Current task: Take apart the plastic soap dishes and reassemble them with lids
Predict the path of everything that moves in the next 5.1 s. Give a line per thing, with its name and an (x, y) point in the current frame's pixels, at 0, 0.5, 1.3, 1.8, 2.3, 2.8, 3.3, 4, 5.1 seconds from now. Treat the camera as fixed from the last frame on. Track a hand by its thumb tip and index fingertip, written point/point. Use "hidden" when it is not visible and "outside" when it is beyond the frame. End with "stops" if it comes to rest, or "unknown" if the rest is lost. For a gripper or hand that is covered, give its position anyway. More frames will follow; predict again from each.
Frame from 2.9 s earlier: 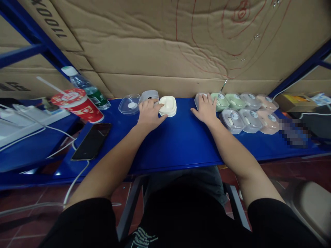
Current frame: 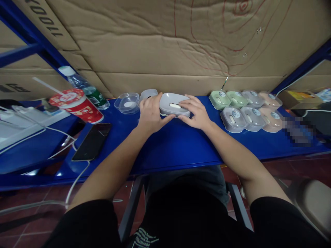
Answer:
gray slotted soap dish insert: (174, 105) (182, 112) (181, 115) (187, 108) (179, 98) (146, 92) (147, 96) stops
cream soap dish base: (175, 107) (181, 114) (182, 124) (182, 124) (182, 124) (183, 122) (179, 124) (170, 105) (167, 100)
left hand: (175, 115)/(163, 95) (181, 123)/(170, 103) (182, 126)/(173, 111) (173, 119)/(178, 102) (171, 115)/(168, 111) (153, 105)/(147, 105) (153, 107)/(148, 100) (165, 106)/(162, 101) (171, 121)/(170, 112)
right hand: (176, 116)/(176, 105) (184, 119)/(187, 113) (185, 112)/(192, 115) unknown

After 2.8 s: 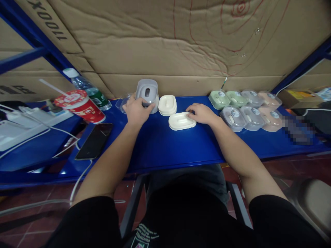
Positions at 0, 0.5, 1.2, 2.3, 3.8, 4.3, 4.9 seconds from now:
cream soap dish base: (182, 121) (178, 123) (169, 105) (167, 100) stops
clear plastic lid: (233, 117) (233, 117) (233, 117) (233, 117) (170, 99) (127, 93) (127, 100)
gray slotted soap dish insert: (233, 120) (233, 120) (233, 120) (233, 120) (233, 120) (187, 115) (187, 116)
left hand: (153, 105)/(147, 106) (153, 107)/(148, 101) (165, 106)/(162, 101) (171, 121)/(170, 112) (152, 103)/(154, 96) (109, 96)/(111, 91) (131, 88)/(129, 94)
right hand: (188, 115)/(186, 113) (187, 118)/(186, 118) (179, 105)/(183, 104) (199, 112)/(207, 97) (183, 103)/(187, 87) (185, 118)/(185, 108) (185, 123)/(185, 109)

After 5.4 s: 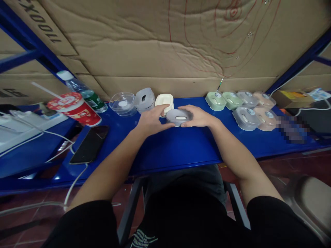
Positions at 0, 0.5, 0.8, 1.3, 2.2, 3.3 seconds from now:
gray slotted soap dish insert: (179, 117) (180, 121) (179, 113) (182, 108) (143, 93) (144, 94)
cream soap dish base: (180, 119) (181, 128) (181, 128) (181, 128) (177, 125) (164, 101)
left hand: (173, 124)/(168, 107) (175, 132)/(177, 111) (171, 119)/(171, 110) (177, 131)/(175, 112) (144, 102)/(136, 97) (160, 110)/(161, 106)
right hand: (181, 127)/(177, 108) (179, 128)/(174, 113) (181, 115)/(179, 107) (190, 93)/(191, 103) (185, 120)/(185, 121) (187, 105)/(188, 95)

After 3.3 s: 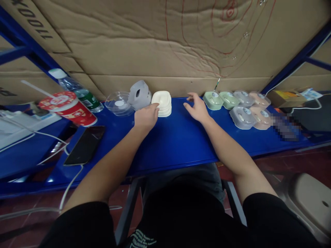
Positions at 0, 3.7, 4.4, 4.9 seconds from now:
green slotted soap dish insert: (213, 101) (182, 100) (173, 114) (173, 114)
right hand: (185, 104)/(186, 94) (184, 105)/(182, 102) (175, 124)/(172, 117) (175, 124)/(173, 116)

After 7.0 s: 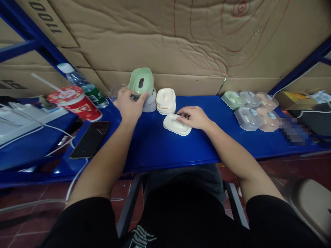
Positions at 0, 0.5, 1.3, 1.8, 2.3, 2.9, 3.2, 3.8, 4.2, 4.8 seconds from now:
cream soap dish base: (177, 125) (176, 125) (176, 124) (177, 125) (177, 124) (181, 126) (179, 116) (165, 94) stops
clear plastic lid: (233, 99) (233, 99) (233, 99) (233, 99) (233, 99) (233, 99) (233, 99) (233, 99) (233, 99) (207, 98)
green slotted soap dish insert: (233, 101) (233, 101) (233, 101) (233, 101) (233, 101) (233, 101) (233, 101) (233, 101) (233, 101) (206, 100)
left hand: (144, 95)/(139, 95) (142, 92)/(135, 94) (147, 97)/(139, 92) (145, 100)/(139, 94) (147, 96)/(137, 88) (175, 122)/(173, 118) (174, 118)/(174, 111) (173, 120)/(174, 110) (171, 118)/(168, 103) (172, 121)/(173, 111)
right hand: (177, 118)/(177, 115) (177, 120)/(176, 116) (176, 121)/(175, 117) (176, 121)/(175, 117) (179, 126)/(177, 117) (187, 121)/(184, 120) (185, 112)/(185, 112) (178, 96)/(176, 97) (213, 97)/(220, 89) (201, 108)/(207, 95)

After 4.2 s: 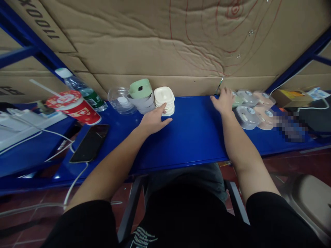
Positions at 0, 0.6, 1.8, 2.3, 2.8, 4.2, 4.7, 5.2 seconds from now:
clear plastic lid: (236, 99) (205, 98) (132, 77) (110, 84) hidden (118, 94) (118, 94) hidden
green slotted soap dish insert: (236, 101) (204, 101) (184, 117) (185, 117) (184, 117) (178, 115) (182, 104) (132, 82)
cream soap dish base: hidden hidden hidden hidden (184, 119) (179, 128) stops
left hand: (170, 119)/(167, 104) (171, 122)/(172, 112) (122, 88)/(125, 99) (99, 94)/(102, 97) unknown
right hand: (211, 97)/(218, 89) (199, 108)/(206, 96) (181, 108)/(180, 92) (179, 110)/(179, 103) (178, 122)/(179, 110) (187, 111)/(175, 101) (194, 90)/(186, 93) (183, 122)/(182, 118)

